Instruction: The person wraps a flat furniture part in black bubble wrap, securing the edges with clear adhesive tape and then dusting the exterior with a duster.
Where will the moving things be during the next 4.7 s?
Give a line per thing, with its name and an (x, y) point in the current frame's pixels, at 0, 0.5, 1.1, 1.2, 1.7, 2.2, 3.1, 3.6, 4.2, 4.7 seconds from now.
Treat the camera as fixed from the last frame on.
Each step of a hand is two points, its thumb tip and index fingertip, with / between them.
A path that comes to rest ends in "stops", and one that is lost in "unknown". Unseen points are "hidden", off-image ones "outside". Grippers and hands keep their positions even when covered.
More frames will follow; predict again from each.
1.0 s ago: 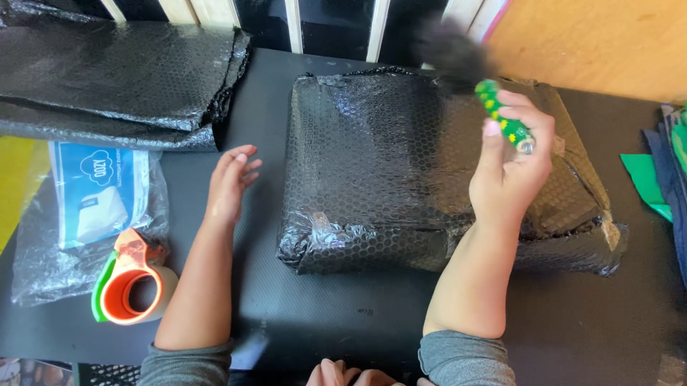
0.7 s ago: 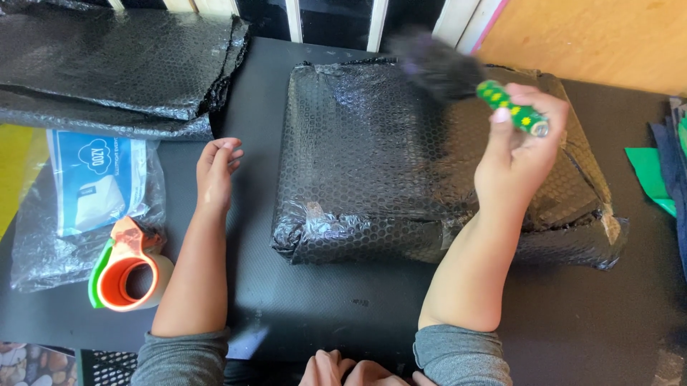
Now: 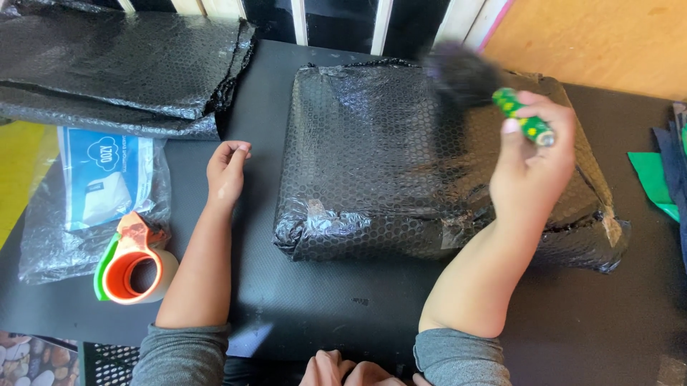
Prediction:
feather duster with green and yellow handle: (483, 86) (399, 138) (337, 172) (339, 200) (342, 162) (421, 82) outside outside (534, 266) (450, 251)
black bubble-wrapped furniture part: (440, 163) (440, 163) (440, 163) (440, 163) (440, 163) (440, 163) (426, 176) (426, 177) (415, 181) (423, 180)
left hand: (244, 147)/(249, 148) (211, 144)/(223, 138) (185, 143)/(200, 143) (180, 147)/(195, 146) (181, 148)/(196, 148) (244, 161)/(257, 157) (265, 170)/(263, 146) (254, 169)/(264, 152) (256, 169)/(266, 149) (262, 166)/(270, 143)
right hand: (514, 116)/(522, 115) (530, 189)/(564, 165) (426, 224)/(432, 205) (434, 238)/(443, 220) (433, 246)/(436, 235) (447, 166)/(460, 159) outside outside unknown

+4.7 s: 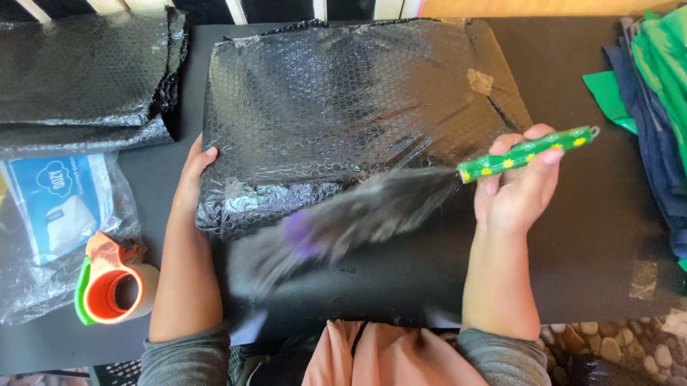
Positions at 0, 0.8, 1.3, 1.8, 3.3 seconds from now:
feather duster with green and yellow handle: (413, 195) (458, 197) (462, 206) (550, 218) (521, 220)
black bubble-wrapped furniture part: (365, 127) (365, 126) (368, 130) (379, 131) (339, 117)
left hand: (213, 150)/(219, 126) (210, 149)/(216, 126) (209, 149)/(215, 127) (208, 149)/(215, 130) (196, 171)/(174, 159)
right hand: (574, 153)/(541, 135) (608, 176)/(581, 150) (570, 162)/(551, 145) outside/(679, 157) (491, 142)/(505, 146)

